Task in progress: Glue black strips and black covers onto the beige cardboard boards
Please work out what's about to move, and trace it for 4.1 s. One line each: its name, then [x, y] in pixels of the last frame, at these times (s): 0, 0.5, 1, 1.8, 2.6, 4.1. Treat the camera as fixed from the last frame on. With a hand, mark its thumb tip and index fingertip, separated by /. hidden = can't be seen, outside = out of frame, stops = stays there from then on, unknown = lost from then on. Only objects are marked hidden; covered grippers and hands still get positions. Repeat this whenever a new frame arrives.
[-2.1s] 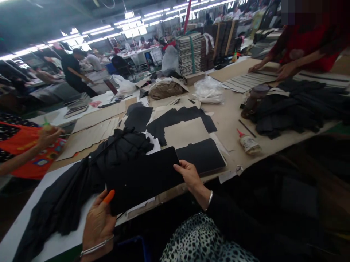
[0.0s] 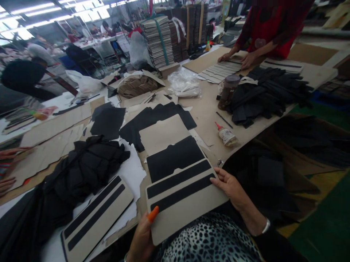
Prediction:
black-covered beige board with two black strips: [186, 196] [177, 164] [177, 164] [181, 161] stops
black-covered beige board with two black strips: [97, 217] [97, 217] [97, 217] [97, 217] [94, 228] [124, 187]
left hand: [158, 207]/[160, 200] [154, 175]/[151, 167] [150, 179]/[149, 172] [124, 225]/[121, 216] [117, 243]/[105, 236] [91, 223]/[95, 208]
right hand: [211, 178]/[207, 169] [196, 151]/[198, 143] [199, 151]/[201, 146] [140, 209]/[137, 203] [116, 207]/[124, 194] [160, 176]/[160, 167]

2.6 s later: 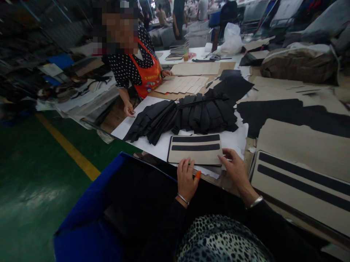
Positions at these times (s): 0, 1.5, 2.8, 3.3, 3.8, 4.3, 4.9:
black-covered beige board with two black strips: [195, 150] [262, 155] [304, 223] outside [271, 195] [304, 197] [300, 182]
left hand: [198, 173]/[195, 161] [217, 151]/[223, 145] [273, 199]/[264, 194] unknown
right hand: [218, 154]/[220, 150] [347, 195]/[328, 179] outside outside outside outside outside

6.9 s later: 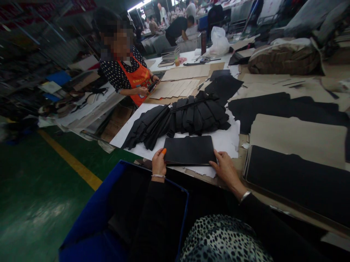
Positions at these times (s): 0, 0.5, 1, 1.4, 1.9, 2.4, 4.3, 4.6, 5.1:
black-covered beige board with two black strips: [189, 150] [188, 149] [187, 148] [185, 147] [206, 140] [232, 140] [245, 177] [283, 200] [291, 174]
left hand: [166, 150]/[164, 149] [166, 152]/[164, 146] [166, 154]/[162, 149] [165, 152]/[161, 146] [176, 145]/[171, 138] [198, 141]/[195, 134] [226, 167]/[233, 163] [269, 180]/[268, 176] [279, 163]/[270, 153]
right hand: [211, 161]/[213, 150] [211, 161]/[213, 150] [211, 160]/[216, 144] [213, 156]/[216, 148] [250, 155]/[244, 147] [286, 160]/[279, 148] outside outside outside

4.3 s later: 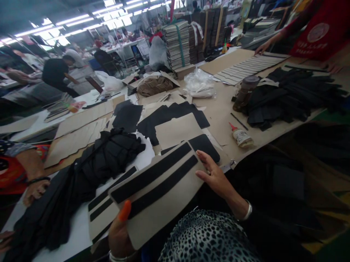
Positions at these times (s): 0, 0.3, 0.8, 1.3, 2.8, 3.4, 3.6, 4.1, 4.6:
black-covered beige board with two black strips: [157, 191] [194, 179] [191, 157] [193, 154] [200, 154] stops
black-covered beige board with two black strips: [103, 210] [103, 210] [103, 210] [103, 210] [107, 209] [102, 208] [95, 210] [88, 207] [109, 175]
left hand: [129, 203]/[140, 190] [167, 181]/[171, 175] [166, 163]/[164, 158] [164, 166]/[164, 158] [87, 238]/[83, 236] [86, 229]/[86, 218] [74, 241]/[69, 228] [63, 242]/[55, 226] [88, 199]/[85, 184]
right hand: [195, 171]/[198, 152] [213, 169]/[215, 163] [208, 151]/[212, 140] [206, 150]/[211, 140] [144, 194]/[145, 185] [143, 198]/[142, 186] [141, 199]/[142, 184] [133, 185]/[138, 180] [152, 162]/[154, 156]

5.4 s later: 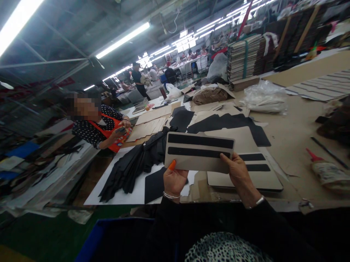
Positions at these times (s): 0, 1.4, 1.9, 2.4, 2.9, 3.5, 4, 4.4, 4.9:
black-covered beige board with two black strips: [199, 152] [257, 167] [243, 178] [239, 167] [239, 169] [236, 175] stops
black-covered beige board with two black strips: [157, 185] [157, 185] [157, 185] [157, 185] [157, 185] [164, 181] [165, 182] [163, 181] [160, 177]
left hand: [174, 161]/[175, 150] [237, 183]/[230, 164] [213, 181]/[209, 175] [212, 166]/[210, 162] [205, 170]/[204, 164] [150, 193]/[147, 190] [147, 193]/[145, 191] [148, 188]/[146, 186] [142, 191]/[139, 185]
right hand: [222, 154]/[223, 151] [267, 175]/[246, 164] [288, 184]/[262, 179] [268, 169]/[269, 161] [262, 166]/[265, 159] [186, 180]/[186, 173] [185, 180]/[187, 174] [188, 181]/[186, 172] [185, 179]/[186, 168]

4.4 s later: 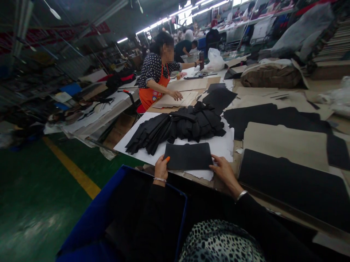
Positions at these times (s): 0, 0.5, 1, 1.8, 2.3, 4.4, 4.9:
black-covered beige board with two black strips: [188, 156] [188, 152] [202, 145] [309, 172] [308, 199] hidden outside
left hand: [170, 156]/[167, 153] [167, 158]/[164, 152] [172, 149]/[169, 142] [262, 161]/[255, 152] [262, 181]/[256, 178] unknown
right hand: [211, 165]/[210, 155] [211, 162]/[212, 152] [236, 155]/[232, 148] [345, 188]/[330, 180] [349, 224]/[328, 213] unknown

